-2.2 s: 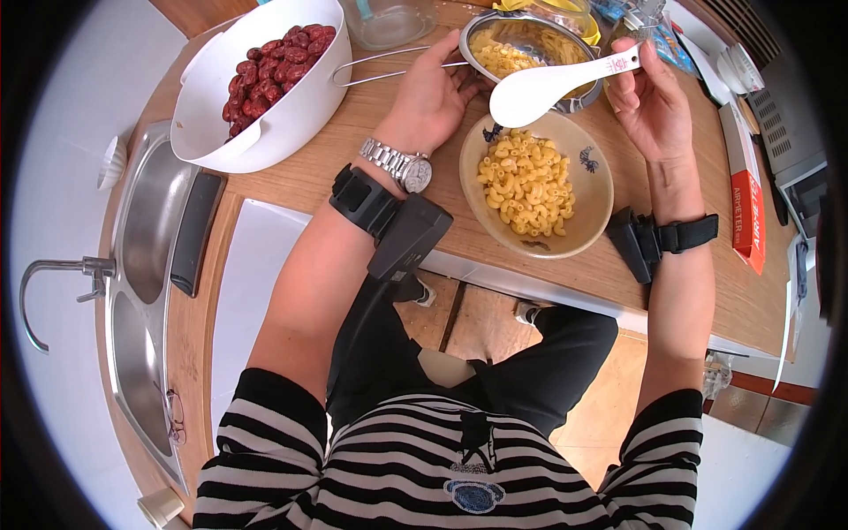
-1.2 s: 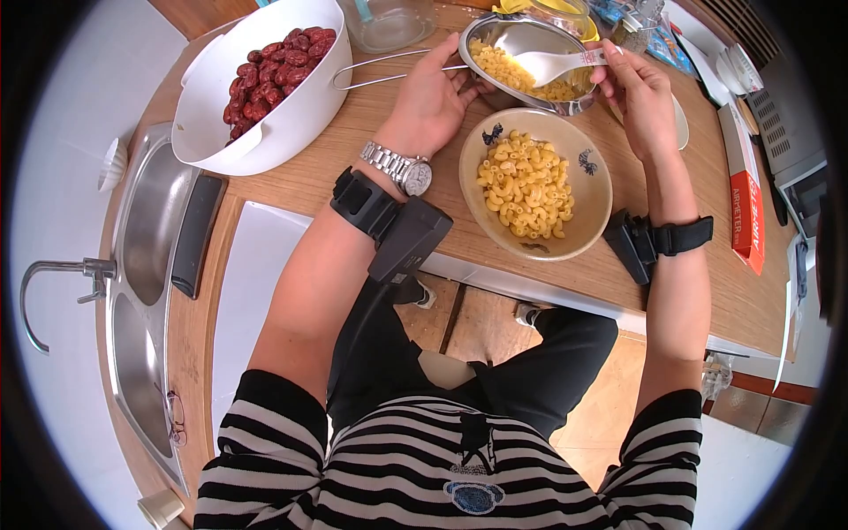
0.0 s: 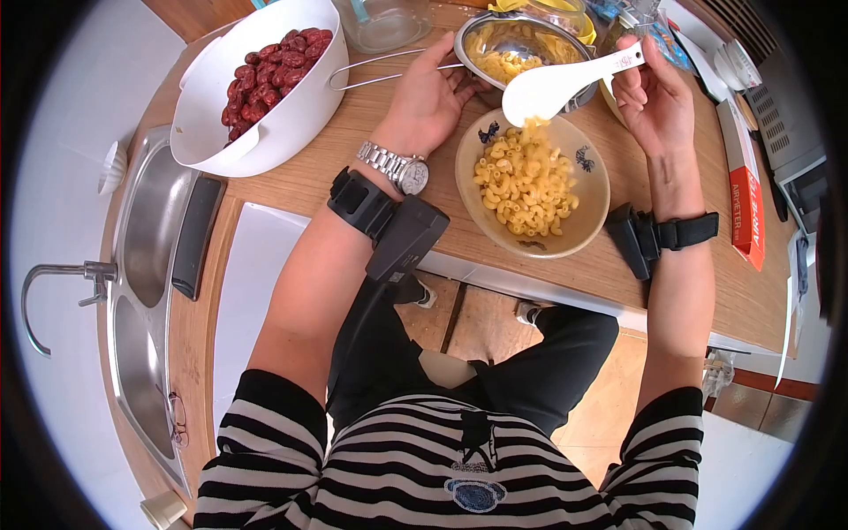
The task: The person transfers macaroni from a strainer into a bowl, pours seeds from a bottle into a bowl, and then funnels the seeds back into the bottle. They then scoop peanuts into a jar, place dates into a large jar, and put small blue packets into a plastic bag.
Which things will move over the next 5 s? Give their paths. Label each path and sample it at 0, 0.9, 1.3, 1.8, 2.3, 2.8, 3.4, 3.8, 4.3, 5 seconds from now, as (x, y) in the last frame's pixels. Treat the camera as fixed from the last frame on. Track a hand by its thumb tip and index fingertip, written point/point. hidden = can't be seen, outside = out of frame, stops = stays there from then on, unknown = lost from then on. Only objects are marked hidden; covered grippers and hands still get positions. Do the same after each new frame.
white ceramic soup spoon: (563, 82) (562, 66) (562, 73) (569, 51) (556, 85) (569, 55) (558, 81) (556, 65) (561, 70) (562, 83)
right hand: (654, 45)/(620, 42) (615, 39)/(594, 41) (620, 49)/(600, 53) (642, 42)/(617, 35) (648, 46)/(611, 41) (620, 39)/(598, 35) (611, 49)/(589, 54) (624, 46)/(601, 45) (640, 43)/(609, 35) (653, 44)/(614, 34)

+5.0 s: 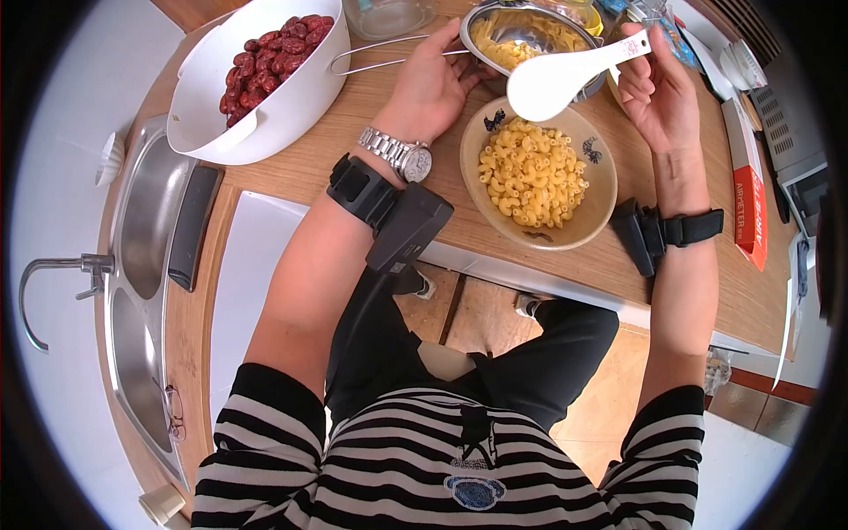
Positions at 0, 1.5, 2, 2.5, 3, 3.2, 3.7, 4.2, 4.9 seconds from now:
white ceramic soup spoon: (570, 73) (562, 64) (561, 58) (560, 51) (562, 51) (565, 46) (564, 43) (584, 38) (559, 51)
left hand: (454, 23)/(478, 27) (458, 18)/(482, 20) (457, 19)/(481, 20) (457, 21)/(483, 26) (457, 18)/(480, 21) (457, 19)/(480, 20) (454, 23)/(479, 26) (468, 41)/(476, 38) (466, 116)/(467, 104)
right hand: (663, 38)/(624, 25) (629, 38)/(603, 35) unknown

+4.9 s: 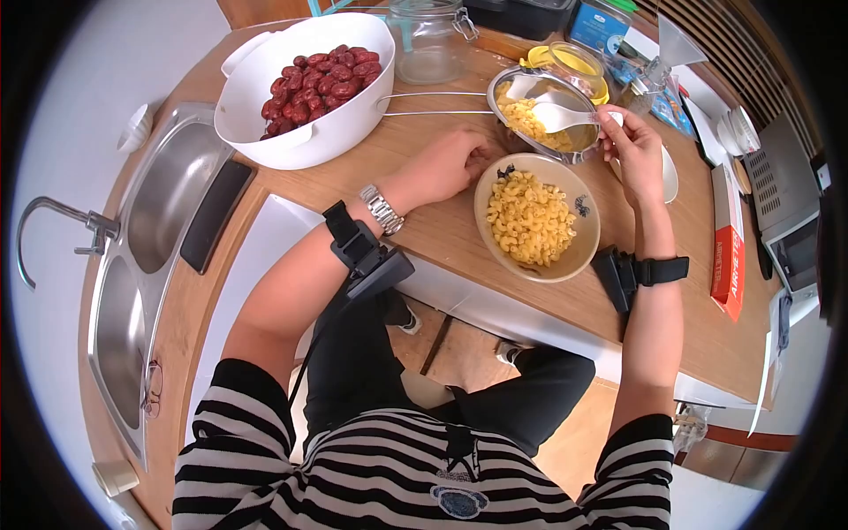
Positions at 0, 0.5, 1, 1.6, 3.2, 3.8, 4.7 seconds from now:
white ceramic soup spoon: (567, 118) (569, 129) (571, 132) (572, 132) (572, 132) (571, 136) (576, 156)
left hand: (482, 165)/(483, 154) (465, 163)/(460, 156) (460, 159)/(460, 137) (453, 157)/(456, 148) (517, 127)/(501, 131) (508, 101)/(512, 115) (498, 89)/(513, 103)
right hand: (604, 114)/(597, 109) (609, 117)/(596, 119) (612, 119)/(599, 124) (612, 119)/(603, 129) (610, 118)/(601, 129) (615, 121)/(603, 123) (654, 132)/(630, 129)

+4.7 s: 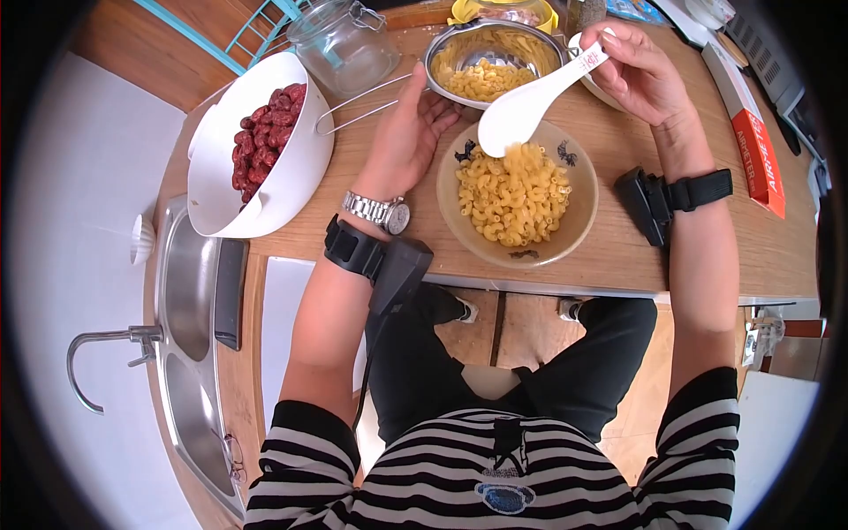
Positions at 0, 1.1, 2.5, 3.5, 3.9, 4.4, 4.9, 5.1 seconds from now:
white ceramic soup spoon: (534, 101) (529, 78) (525, 43) (532, 69) (525, 58) (521, 95) (521, 49) (522, 53)
right hand: (610, 34)/(582, 43) (562, 37)/(545, 46) (578, 18)/(563, 25) (579, 31)/(558, 36) (592, 16)/(579, 27) (601, 30)/(569, 39) (568, 25)/(555, 32) (562, 32)/(551, 41)

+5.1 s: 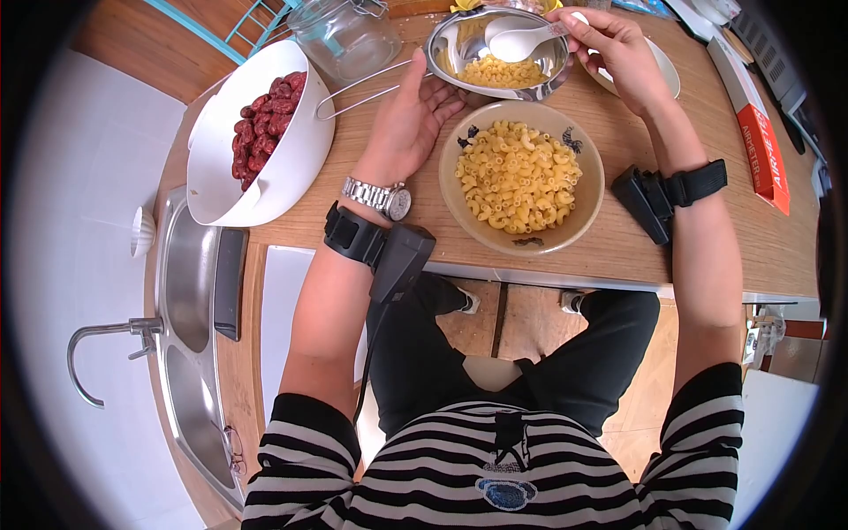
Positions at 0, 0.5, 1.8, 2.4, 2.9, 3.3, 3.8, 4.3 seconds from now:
white ceramic soup spoon: (526, 40) (532, 66) (531, 84) (517, 44) (523, 41) (529, 66) (530, 59) (531, 50)
right hand: (566, 19)/(556, 28) (575, 21)/(552, 29) (605, 8)/(576, 23) outside (578, 6)/(560, 10) (575, 15)/(562, 30) (589, 10)/(576, 21) outside/(577, 6)

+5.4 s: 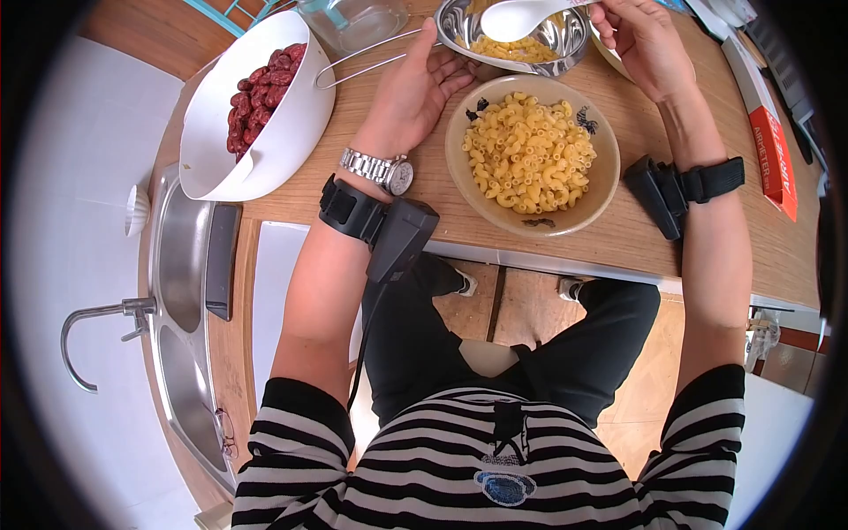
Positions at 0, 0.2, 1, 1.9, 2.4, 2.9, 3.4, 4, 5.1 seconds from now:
white ceramic soup spoon: (527, 13) (534, 24) (541, 37) (545, 41) (539, 57) (518, 14) (536, 41) (535, 29) (544, 60)
right hand: outside outside outside/(592, 1) outside outside outside outside/(571, 2) outside outside

